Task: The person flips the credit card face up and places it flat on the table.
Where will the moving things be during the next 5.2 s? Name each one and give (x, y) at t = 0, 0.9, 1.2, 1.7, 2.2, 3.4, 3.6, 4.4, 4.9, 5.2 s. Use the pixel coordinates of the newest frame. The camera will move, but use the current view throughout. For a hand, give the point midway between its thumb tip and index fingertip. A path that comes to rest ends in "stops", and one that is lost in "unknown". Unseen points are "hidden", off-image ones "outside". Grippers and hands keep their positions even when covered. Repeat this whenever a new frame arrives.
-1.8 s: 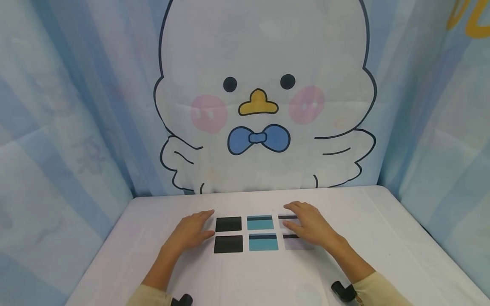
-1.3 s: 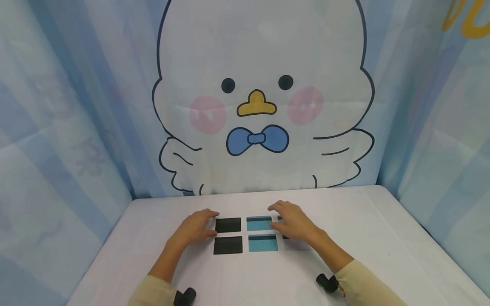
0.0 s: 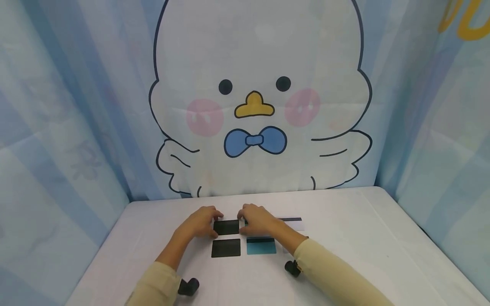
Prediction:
right hand: (240, 223) (236, 225) (237, 226) (236, 225) (237, 224) (237, 223) (237, 223) (231, 224) stops

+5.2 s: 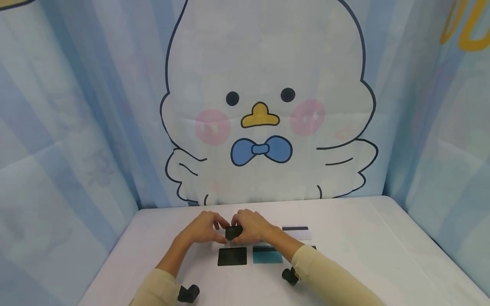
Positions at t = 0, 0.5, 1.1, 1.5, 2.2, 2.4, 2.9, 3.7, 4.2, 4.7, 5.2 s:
black VIP card: (234, 232) (234, 230) (234, 228) (234, 225) (235, 220) (233, 220) (230, 221) (232, 226) (233, 229) (234, 233) (234, 234)
right hand: (234, 233) (233, 231) (232, 231) (233, 227) (236, 218) (235, 218) (234, 216) (239, 224) (240, 230) (242, 232) (242, 234)

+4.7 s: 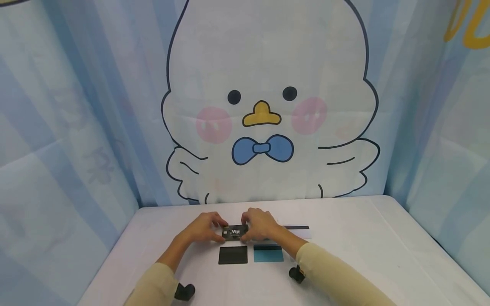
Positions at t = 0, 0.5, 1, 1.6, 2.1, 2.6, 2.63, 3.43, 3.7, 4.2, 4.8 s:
left hand: (229, 232) (229, 233) (229, 233) (228, 233) (228, 230) (225, 234) (225, 235) (227, 246) (227, 251) (227, 254) (226, 255)
right hand: (243, 231) (243, 233) (243, 233) (243, 232) (244, 231) (247, 230) (247, 230) (246, 247) (247, 251) (246, 253) (246, 255)

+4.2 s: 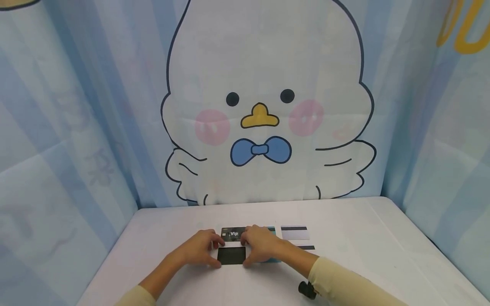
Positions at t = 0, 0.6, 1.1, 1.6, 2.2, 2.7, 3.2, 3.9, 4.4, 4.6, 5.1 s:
right hand: (244, 254) (244, 256) (243, 256) (241, 255) (242, 255) (243, 254) (241, 253) (236, 251) (234, 250) stops

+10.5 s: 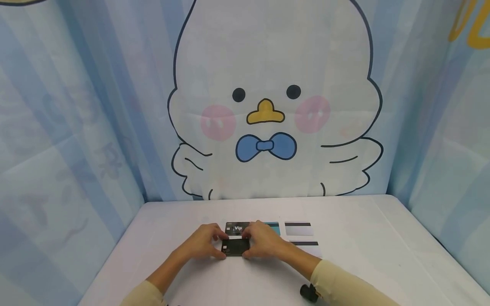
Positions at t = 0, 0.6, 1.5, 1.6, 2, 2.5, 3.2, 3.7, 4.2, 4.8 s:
left hand: (229, 246) (228, 247) (229, 247) (229, 247) (232, 244) (245, 235) (259, 228) stops
right hand: (244, 246) (244, 248) (246, 246) (247, 246) (252, 243) (262, 233) (278, 228) stops

